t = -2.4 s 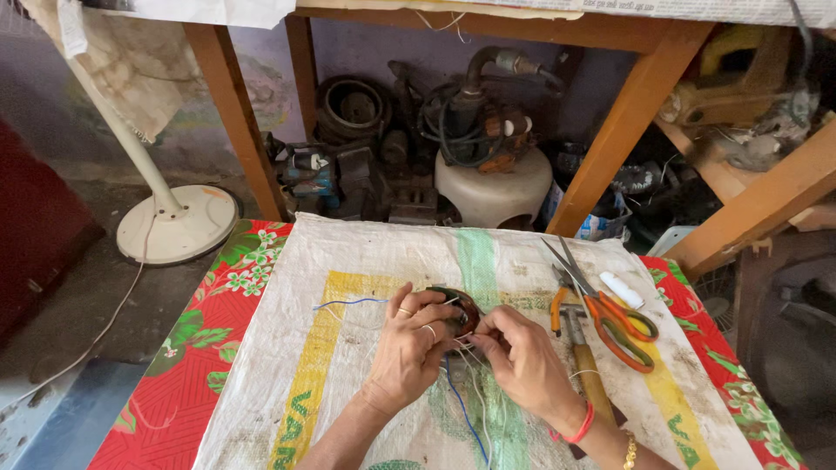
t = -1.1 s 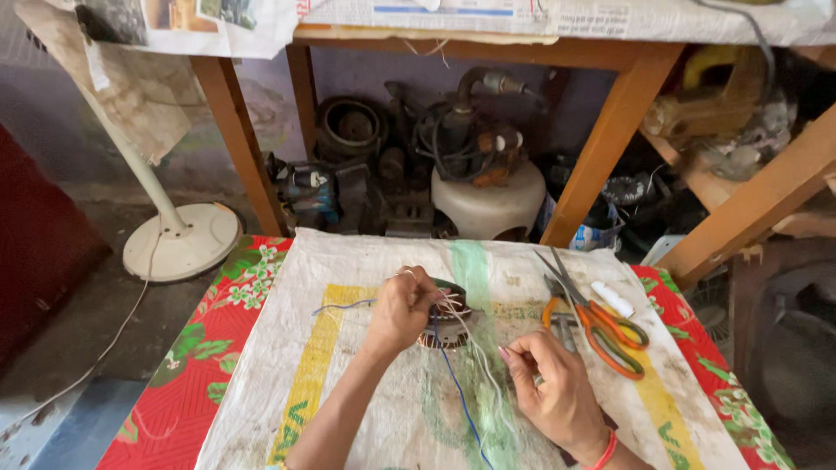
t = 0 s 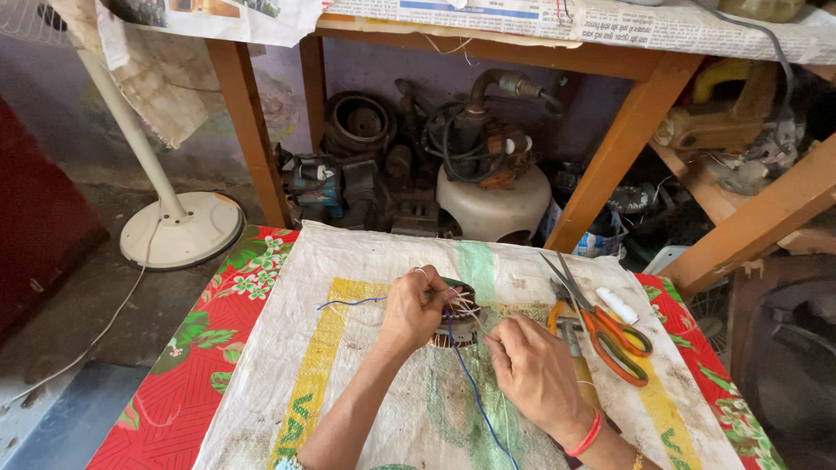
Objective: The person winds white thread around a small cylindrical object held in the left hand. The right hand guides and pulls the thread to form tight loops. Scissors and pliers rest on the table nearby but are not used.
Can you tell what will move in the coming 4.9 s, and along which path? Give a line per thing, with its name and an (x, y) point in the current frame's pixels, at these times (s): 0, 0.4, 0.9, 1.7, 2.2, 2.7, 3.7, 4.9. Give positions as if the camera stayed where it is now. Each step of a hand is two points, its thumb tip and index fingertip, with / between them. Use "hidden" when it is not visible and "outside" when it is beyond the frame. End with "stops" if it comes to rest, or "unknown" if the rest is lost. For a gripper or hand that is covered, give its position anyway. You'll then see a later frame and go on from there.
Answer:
length of white thread: (481, 326) (478, 327) (478, 328) (471, 334) (467, 349) (500, 361) (503, 365) (566, 310)
left hand: (452, 291)/(441, 295) (455, 294)/(443, 296) (457, 296)/(446, 298) (458, 308)/(450, 309) (446, 344)/(444, 341) stops
right hand: (488, 342)/(499, 342) (486, 343)/(498, 342) (484, 343)/(497, 342) (479, 351)/(474, 348) (474, 368)/(478, 360) (463, 313)/(453, 304) (462, 330)/(456, 340) (720, 238)/(700, 227)

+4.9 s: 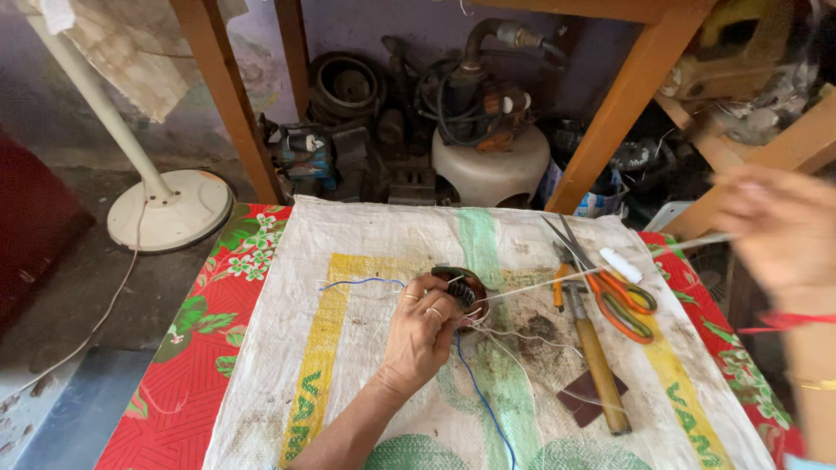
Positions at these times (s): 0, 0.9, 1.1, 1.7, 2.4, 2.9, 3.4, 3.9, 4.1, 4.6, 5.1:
length of white thread: (575, 277) (491, 331) (487, 336) (507, 338) (498, 338) (509, 334) (565, 341) (625, 333) (573, 375) (488, 331) (485, 318)
right hand: (741, 195)/(719, 184) (503, 349)/(511, 337) (488, 350)/(495, 337) (486, 381)/(490, 374) (461, 384)/(470, 384) (480, 361)/(486, 366) (651, 366)/(630, 364) (761, 403)/(734, 375) (762, 406)/(740, 385) (498, 352)/(502, 324) (498, 315)/(501, 304)

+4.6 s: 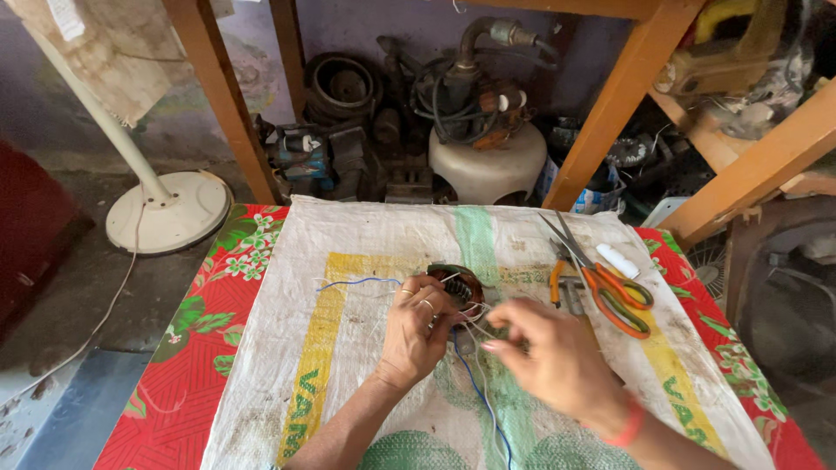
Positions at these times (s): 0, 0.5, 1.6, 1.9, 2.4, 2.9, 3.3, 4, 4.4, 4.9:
length of white thread: (483, 328) (480, 315) (496, 306) (577, 302) (544, 357) (499, 325) (581, 338) (484, 324) (489, 318) (496, 318)
right hand: (494, 349)/(497, 320) (493, 312)/(496, 300) (527, 316)/(534, 320) (781, 271)/(765, 269) (600, 282)/(601, 277) (507, 329)/(515, 329) (738, 381)/(743, 372) (476, 340)/(487, 329) (495, 327)/(498, 338) (523, 296)/(516, 314)

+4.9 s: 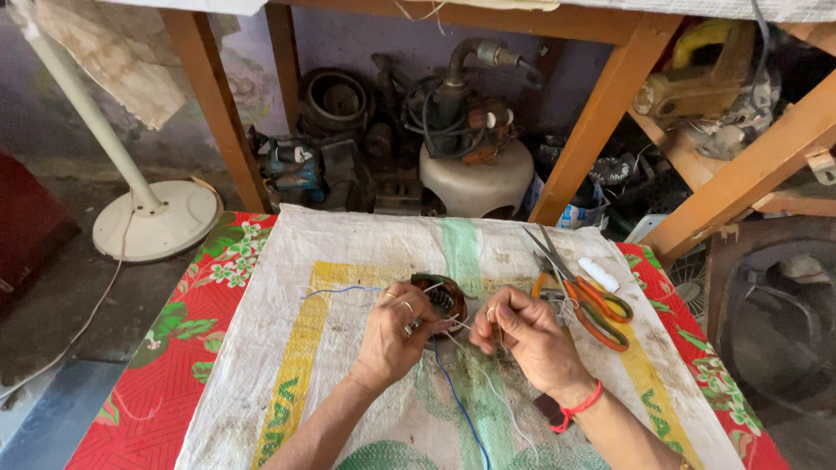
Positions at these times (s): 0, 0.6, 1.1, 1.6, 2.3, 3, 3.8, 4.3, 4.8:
length of white thread: (475, 329) (459, 323) (463, 323) (464, 325) (463, 330) (462, 334) (517, 356) (516, 339) (496, 331)
left hand: (444, 325)/(429, 319) (436, 324)/(429, 318) (449, 333)/(439, 306) (443, 329)/(441, 319) (453, 337)/(442, 334) (449, 342)/(446, 329) (445, 339)/(445, 333) (448, 337)/(444, 327) (452, 348)/(458, 312)
right hand: (502, 307)/(495, 325) (473, 331)/(473, 327) (469, 332)/(470, 324) (473, 335)/(464, 327) (465, 328)/(468, 334) (476, 349)/(476, 346) (470, 308)/(463, 308) (480, 372)/(481, 369) (480, 332)/(490, 332)

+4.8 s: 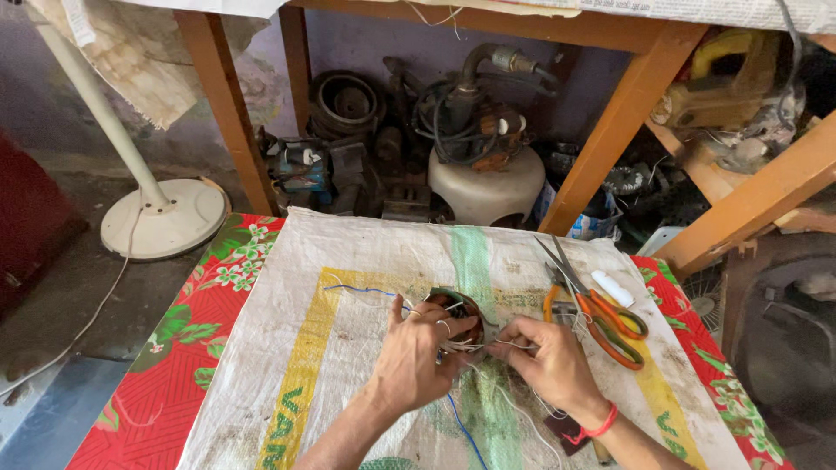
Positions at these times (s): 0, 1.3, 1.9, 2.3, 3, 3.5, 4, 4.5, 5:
length of white thread: (507, 343) (489, 347) (542, 356) (553, 368) (521, 352) (554, 337) (554, 337) (466, 350) (457, 349)
left hand: (461, 360)/(468, 323) (456, 349)/(466, 334) (457, 363)/(467, 338) (453, 366)/(469, 340) (454, 361)/(468, 341) (447, 366)/(461, 346) (435, 348)/(443, 342) (433, 344)/(436, 337) (430, 344)/(436, 340)
right hand: (490, 344)/(501, 344) (492, 358)/(499, 364) (482, 401)/(491, 402) (689, 298)/(692, 284) (485, 338)/(479, 310) (488, 336)/(474, 300) (494, 348)/(469, 302) (471, 360)/(477, 348) (479, 354)/(468, 344)

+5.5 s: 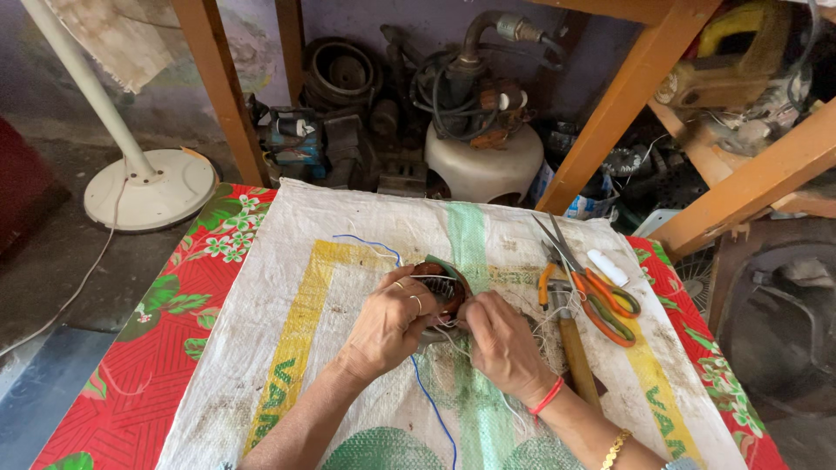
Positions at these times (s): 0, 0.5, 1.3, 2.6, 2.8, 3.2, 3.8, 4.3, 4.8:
length of white thread: (457, 324) (453, 325) (454, 313) (488, 329) (506, 337) (548, 346) (546, 356) (544, 355) (560, 347)
right hand: (477, 322)/(469, 313) (474, 328)/(464, 308) (457, 322)/(458, 314) (486, 312)/(480, 305) (523, 326)/(514, 321) (576, 298)/(577, 293) (545, 323)/(549, 316) (568, 325)/(557, 320) (576, 316)/(581, 319)

